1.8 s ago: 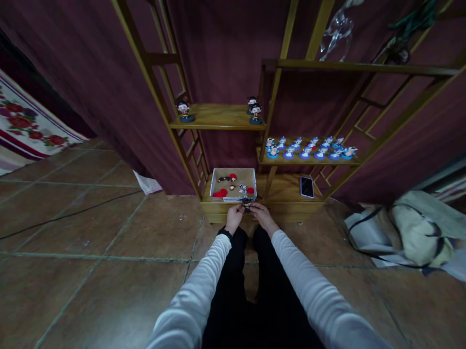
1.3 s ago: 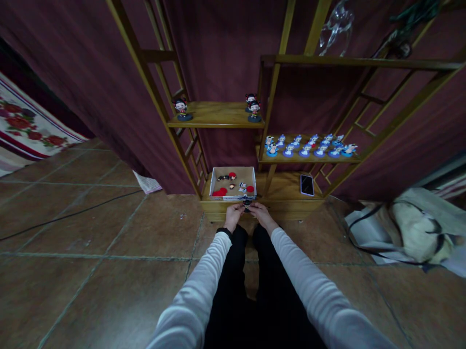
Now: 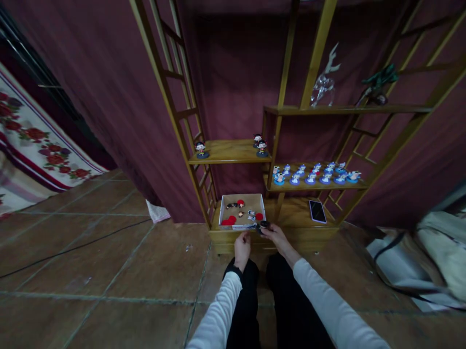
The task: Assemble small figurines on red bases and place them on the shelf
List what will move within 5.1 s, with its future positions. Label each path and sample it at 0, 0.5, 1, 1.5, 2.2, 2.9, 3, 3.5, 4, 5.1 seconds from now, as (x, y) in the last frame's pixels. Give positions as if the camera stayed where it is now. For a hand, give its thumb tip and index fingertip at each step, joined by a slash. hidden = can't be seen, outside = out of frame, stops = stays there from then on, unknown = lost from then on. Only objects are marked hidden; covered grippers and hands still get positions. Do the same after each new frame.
black-haired figurine on dark base: (262, 227) (228, 153) (213, 143) (208, 145) stops
left hand: (249, 237)/(251, 232) (248, 239)/(251, 237) (248, 240)/(251, 238) (249, 239)/(253, 238) (250, 240)/(254, 238) (250, 240)/(254, 238) (250, 240)/(254, 238) (249, 241)/(254, 239) (250, 241)/(254, 239) (255, 243)/(257, 244)
right hand: (262, 229)/(261, 225) (223, 158)/(224, 153) (208, 146)/(209, 143) (203, 150)/(209, 148) (204, 149)/(209, 148) (204, 148)/(208, 147) (204, 148)/(208, 147) (205, 148)/(208, 147) (205, 148)/(208, 147) (262, 222)/(256, 219)

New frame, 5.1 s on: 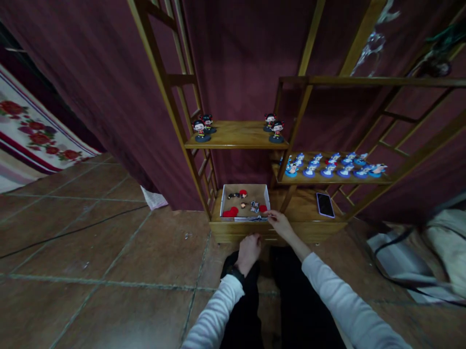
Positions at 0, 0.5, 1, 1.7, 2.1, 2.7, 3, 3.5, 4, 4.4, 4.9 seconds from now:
round red base: (263, 208) (263, 208) (263, 208) (263, 208) (263, 208) (263, 208) (262, 209) (260, 209) (254, 203) (247, 200) (240, 201)
left hand: (260, 240)/(262, 241) (252, 213)/(254, 212) (253, 208)/(255, 208) (241, 201)/(241, 201) (237, 197)/(238, 196) (227, 195)/(227, 194) (229, 197)/(230, 196) (228, 199)/(231, 196) (242, 200)/(245, 199) (246, 196)/(247, 197) (239, 201)/(240, 195)
right hand: (268, 217)/(262, 214) (264, 208)/(260, 206) (260, 205)/(257, 204) (260, 204)/(256, 201) (261, 204)/(257, 200) (262, 201)/(256, 199) (260, 206)/(258, 207) (261, 206)/(258, 207) (254, 202)/(253, 199) (250, 200)/(248, 199) (255, 201)/(253, 199)

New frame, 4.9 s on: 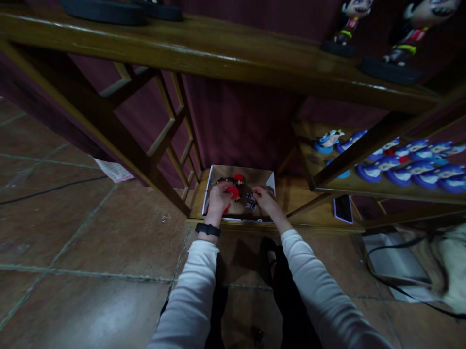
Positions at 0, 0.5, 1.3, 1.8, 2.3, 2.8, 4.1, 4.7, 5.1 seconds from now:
small black-haired figurine in red: (237, 197) (237, 197) (237, 197) (237, 199) (243, 187) (243, 186) (239, 191) (254, 206) (265, 246)
round red base: (233, 192) (224, 191) (216, 188) (217, 189) (219, 190) (235, 190) (234, 197) (252, 215) (263, 255)
left hand: (232, 194)/(234, 185) (221, 193)/(225, 184) (215, 189)/(215, 180) (216, 189)/(216, 182) (217, 190)/(218, 184) (236, 189)/(235, 186) (239, 193)/(236, 190) (252, 208)/(247, 203) (262, 246)/(254, 235)
right hand: (255, 194)/(251, 190) (256, 198)/(252, 194) (258, 198)/(252, 195) (236, 200)/(236, 195) (241, 191)/(244, 187) (241, 188)/(240, 183) (241, 194)/(236, 187) (258, 211)/(254, 202) (269, 254)/(262, 236)

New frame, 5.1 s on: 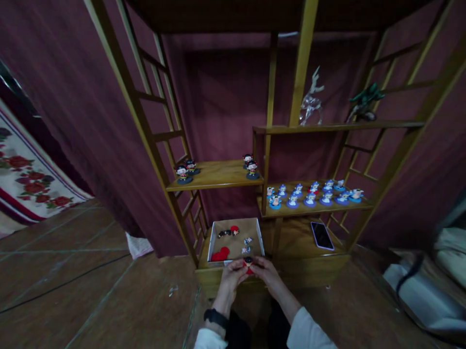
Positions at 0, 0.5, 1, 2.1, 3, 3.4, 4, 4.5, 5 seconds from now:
small black-haired figurine in red: (248, 263) (251, 280) (252, 277) (260, 273) (265, 270) (258, 269) (253, 274) stops
round red base: (249, 271) (252, 291) (252, 287) hidden hidden (258, 280) (254, 285) (251, 286) (250, 287)
left hand: (249, 267)/(245, 262) (254, 283)/(249, 278) (252, 280)/(248, 276) (252, 281)/(254, 270) (256, 278)/(258, 266) (257, 274)/(257, 270) (255, 279)/(252, 276) (256, 283)/(250, 275) (256, 284)/(250, 276)
right hand: (251, 267)/(248, 260) (253, 286)/(251, 278) (253, 284)/(252, 275) (256, 281)/(256, 267) (260, 278)/(260, 262) (260, 278)/(258, 267) (256, 282)/(254, 275) (255, 283)/(252, 275) (254, 285)/(253, 278)

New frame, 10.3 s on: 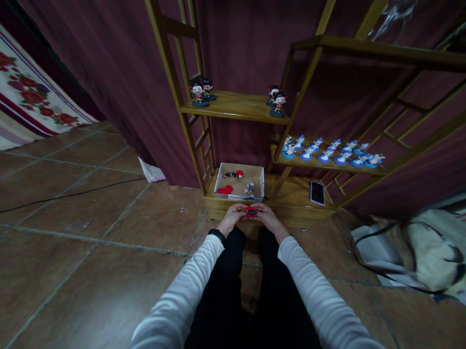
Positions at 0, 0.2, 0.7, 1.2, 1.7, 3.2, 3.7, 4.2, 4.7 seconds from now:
small black-haired figurine in red: (251, 212) (250, 207) (251, 208) (246, 206) (246, 123) (249, 95) (249, 96) (251, 93) (251, 93)
round red base: (250, 216) (249, 214) (249, 213) (247, 212) (237, 125) (249, 104) stops
left hand: (251, 212)/(249, 210) (250, 209)/(249, 207) (253, 213)/(250, 207) (249, 210)/(245, 205) (244, 130)/(242, 118) (254, 104)/(247, 93) (253, 106)/(245, 86) (251, 102)/(239, 77) (235, 182)/(237, 180)
right hand: (253, 212)/(252, 208) (252, 212)/(251, 207) (253, 213)/(252, 207) (253, 212)/(252, 208) (256, 211)/(254, 206) (261, 206)/(257, 204) (260, 206)/(256, 204) (259, 205)/(256, 203) (256, 195)/(252, 191)

